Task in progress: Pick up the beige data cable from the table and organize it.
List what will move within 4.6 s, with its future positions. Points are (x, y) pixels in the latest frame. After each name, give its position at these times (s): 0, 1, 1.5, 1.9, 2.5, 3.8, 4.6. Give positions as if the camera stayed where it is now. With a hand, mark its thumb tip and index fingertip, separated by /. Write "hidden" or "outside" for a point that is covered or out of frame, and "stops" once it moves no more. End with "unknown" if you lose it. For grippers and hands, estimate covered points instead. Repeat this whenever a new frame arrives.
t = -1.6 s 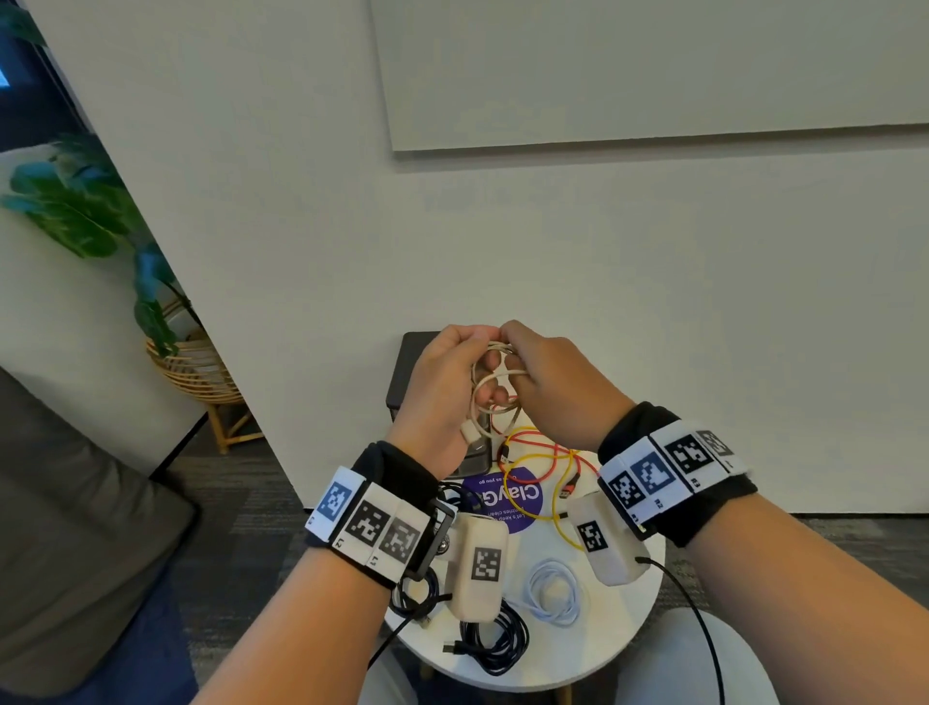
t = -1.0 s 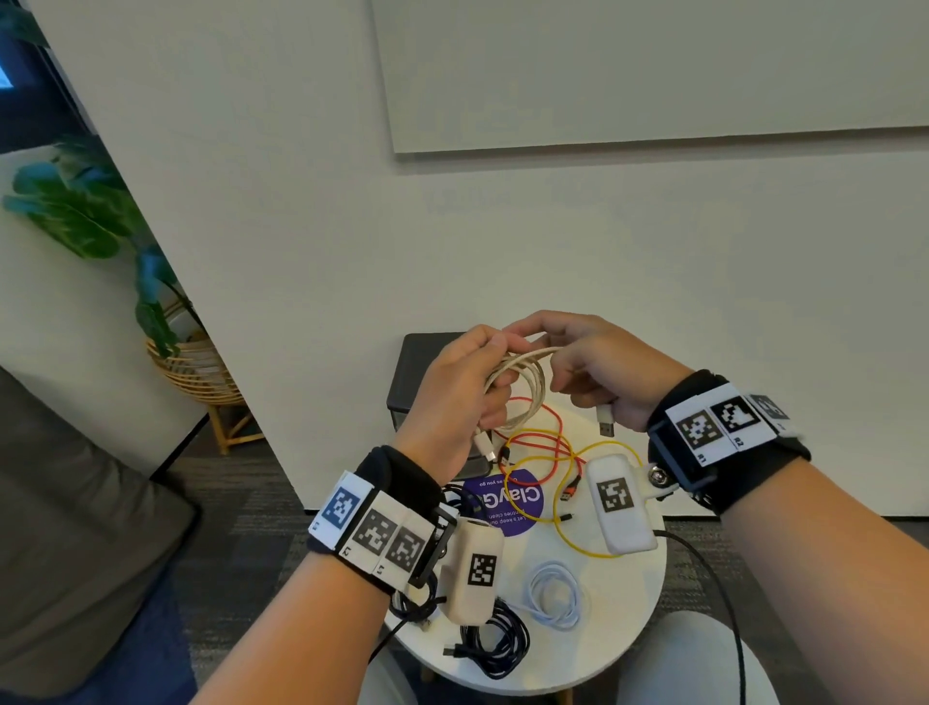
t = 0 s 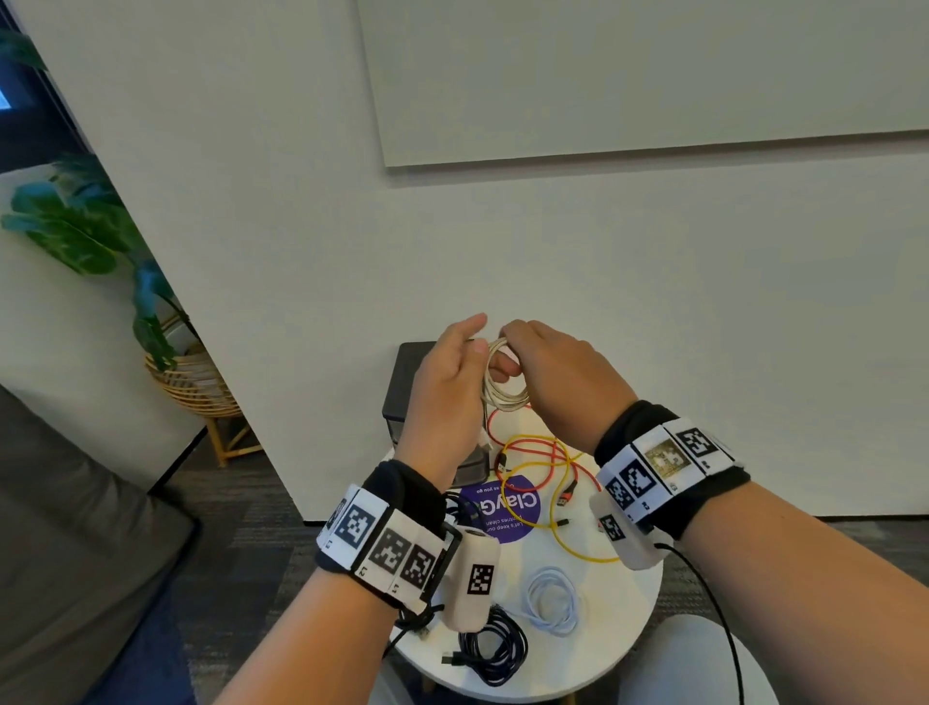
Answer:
beige data cable: (504, 376) (520, 428) (536, 464) (533, 464) (530, 426) (507, 386) (506, 403)
left hand: (475, 342)/(492, 320) (502, 400)/(516, 400) (518, 444)/(517, 443) (511, 445)/(507, 450) (505, 416)/(508, 425) (485, 381)/(491, 390) (488, 394)/(493, 411)
right hand: (527, 367)/(502, 346) (519, 385)/(506, 392) (522, 424)/(522, 430) (514, 421)/(513, 426) (555, 395)/(538, 408) (504, 472)/(485, 461) (553, 430)/(538, 428)

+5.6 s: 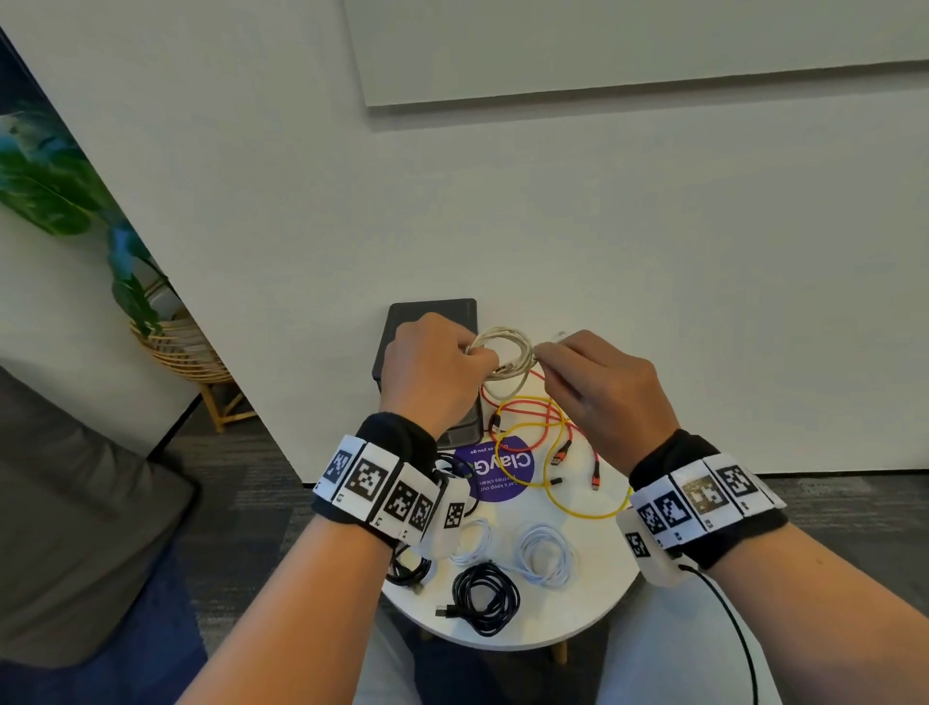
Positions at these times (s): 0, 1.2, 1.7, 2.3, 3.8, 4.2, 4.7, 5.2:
beige data cable: (504, 360) (513, 348) (502, 355) (494, 365) (491, 426) (499, 442) (499, 470) (502, 491)
left hand: (487, 347)/(481, 374) (501, 320)/(522, 325) (491, 329)/(514, 319) (494, 357)/(497, 321) (478, 434)/(486, 408) (486, 451)/(498, 422) (494, 474)/(495, 456) (478, 480)/(485, 491)
right hand: (552, 363)/(542, 359) (519, 347)/(518, 344) (516, 355)/(518, 364) (527, 363)/(517, 365) (510, 431)/(515, 427) (518, 448)/(522, 444) (515, 478)/(516, 471) (514, 494)/(527, 496)

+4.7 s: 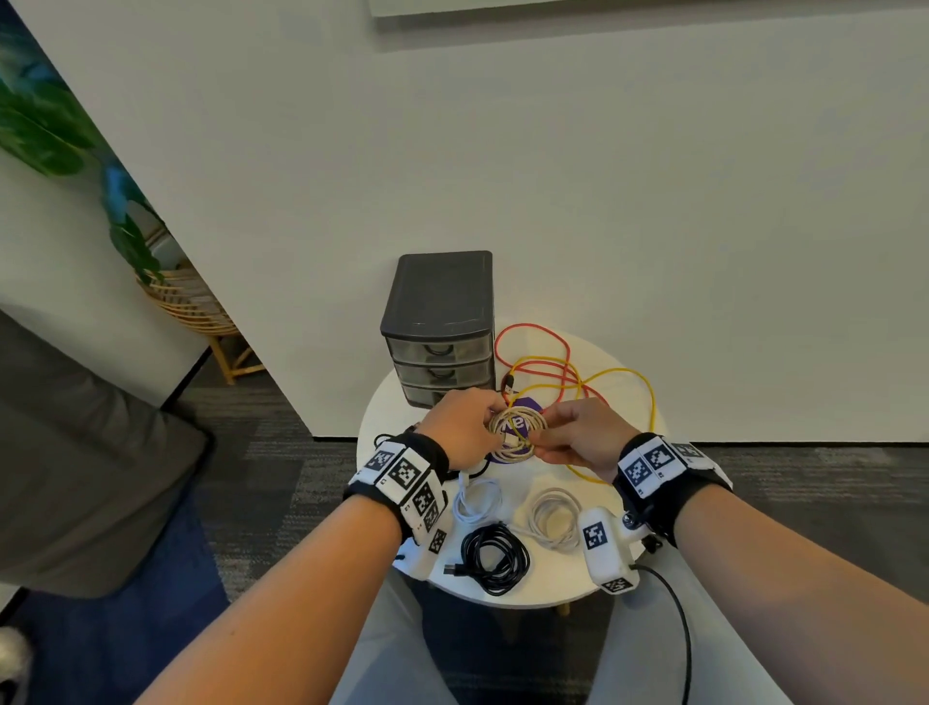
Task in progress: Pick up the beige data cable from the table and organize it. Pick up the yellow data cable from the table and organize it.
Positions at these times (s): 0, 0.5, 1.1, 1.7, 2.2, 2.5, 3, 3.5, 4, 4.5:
beige data cable: (515, 433) (517, 455) (521, 463) stops
yellow data cable: (578, 388) (578, 388) (582, 399) (610, 290) (632, 178) (683, 121) (682, 66) (717, 151) (647, 216) (497, 195)
left hand: (508, 436)/(509, 418) (491, 442)/(497, 452) (496, 420)/(504, 414) (542, 320)/(539, 258) (605, 162)/(615, 157) (565, 197)/(566, 241) (458, 149)/(481, 174) (611, 296)/(559, 365) (588, 318)/(594, 339) (437, 138)/(446, 137)
right hand: (529, 440)/(530, 434) (527, 456)/(541, 459) (570, 452)/(590, 443) (627, 203)/(629, 217) outside outside (834, 45)/(813, 64) (773, 2)/(753, 32) (694, 46)/(672, 76) (557, 254)/(590, 283)

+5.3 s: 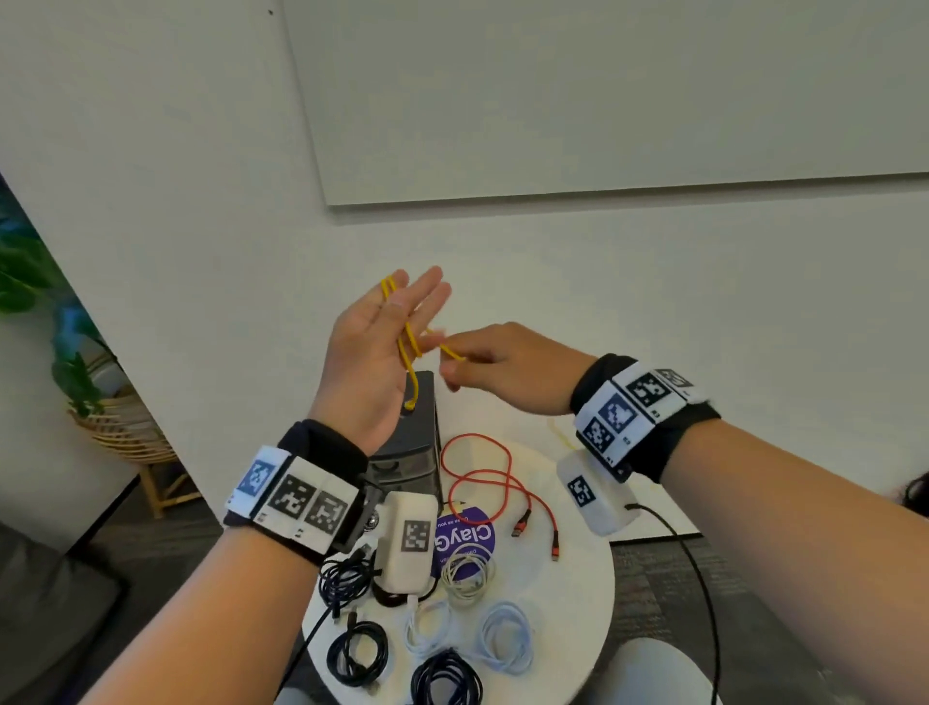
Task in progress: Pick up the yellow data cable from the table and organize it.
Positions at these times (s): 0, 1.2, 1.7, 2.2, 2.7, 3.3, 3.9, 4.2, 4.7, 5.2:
yellow data cable: (409, 340) (449, 375) (382, 361) (399, 432) (404, 435) (417, 436) (449, 469) (438, 481) (435, 520) (407, 498)
left hand: (402, 292)/(411, 275) (444, 343)/(476, 384) (368, 306)/(402, 301) (416, 377)/(432, 436) (422, 388)/(444, 431) (409, 383)/(415, 429) (428, 421)/(435, 434) (418, 421)/(426, 437) (431, 465)/(455, 473) (395, 446)/(414, 449)
right hand: (446, 367)/(463, 391) (451, 365)/(479, 359) (445, 387)/(434, 390) (414, 403)/(421, 415) (430, 405)/(447, 407) (420, 418)/(408, 392) (459, 461)/(457, 437) (443, 477)/(446, 446) (445, 530)/(446, 486) (424, 548)/(415, 550)

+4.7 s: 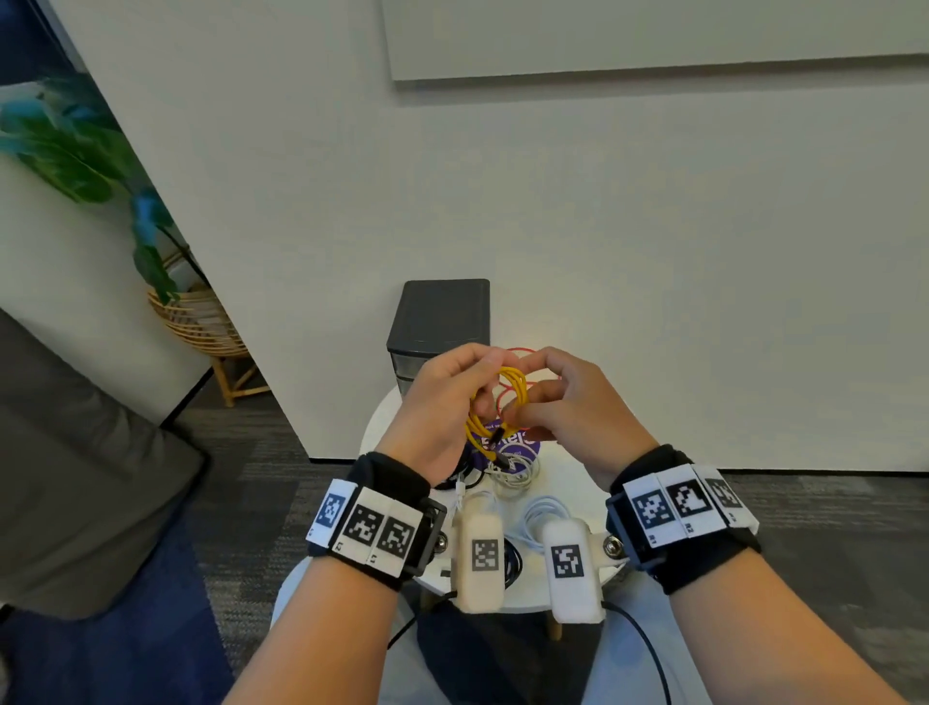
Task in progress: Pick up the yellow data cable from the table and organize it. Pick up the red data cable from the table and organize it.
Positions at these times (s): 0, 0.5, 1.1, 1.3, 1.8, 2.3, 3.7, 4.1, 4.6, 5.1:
yellow data cable: (496, 407) (470, 384) (464, 348) (457, 344) (488, 335) (497, 347) (571, 476) (575, 489) stops
red data cable: (520, 363) (520, 363) (520, 363) (520, 363) (520, 363) (520, 363) (520, 363) (520, 363) (520, 363) (627, 313)
left hand: (495, 355)/(519, 365) (461, 333)/(480, 338) (459, 289)/(482, 308) (443, 290)/(481, 305) (463, 296)/(498, 306) (483, 307)/(502, 309) (556, 455)/(565, 449) (566, 448)/(571, 457) (549, 417)/(558, 422) (543, 310)/(563, 349)
right hand: (505, 417)/(509, 378) (484, 431)/(475, 432) (471, 361)/(471, 350) (471, 356)/(484, 319) (465, 349)/(455, 309) (494, 335)/(496, 323) (581, 464)/(587, 464) (580, 472)/(587, 471) (591, 434)/(617, 436) (573, 341)/(580, 341)

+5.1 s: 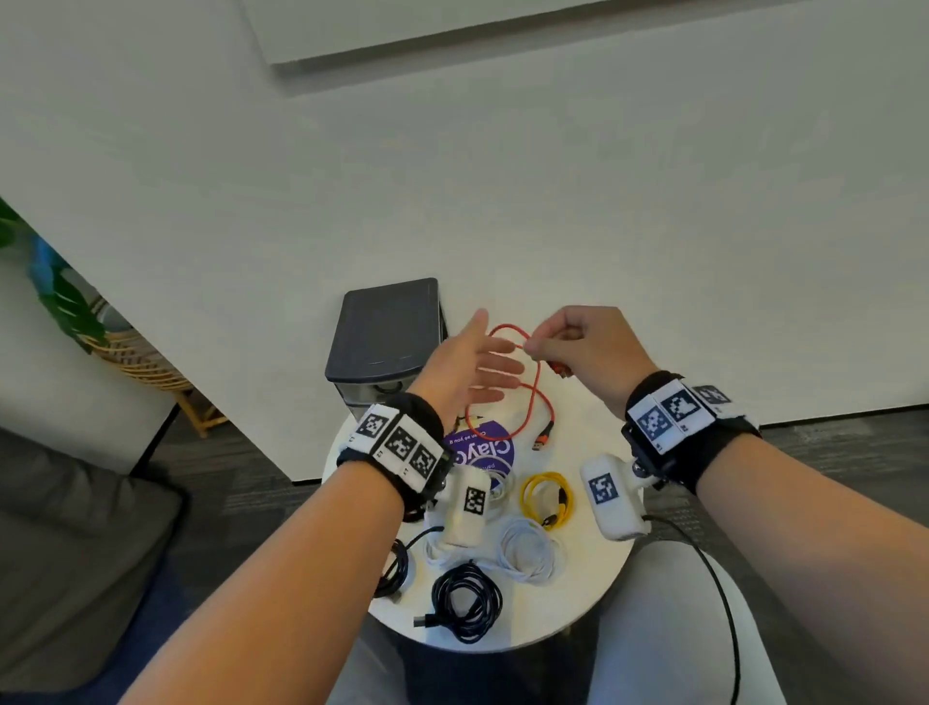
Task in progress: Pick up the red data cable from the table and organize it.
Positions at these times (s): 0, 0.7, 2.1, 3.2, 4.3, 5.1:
red data cable: (518, 381) (524, 225) (510, 310) (432, 232) (382, 261) (437, 401)
left hand: (487, 315)/(517, 354) (372, 189)/(411, 166) (481, 296)/(558, 302) (362, 189)/(447, 182) (338, 207)/(370, 181) (389, 352)/(403, 375)
right hand: (525, 347)/(533, 345) (527, 211)/(531, 247) (502, 206)/(543, 234) (497, 204)/(527, 257) (419, 356)/(435, 371) (402, 367)/(402, 390)

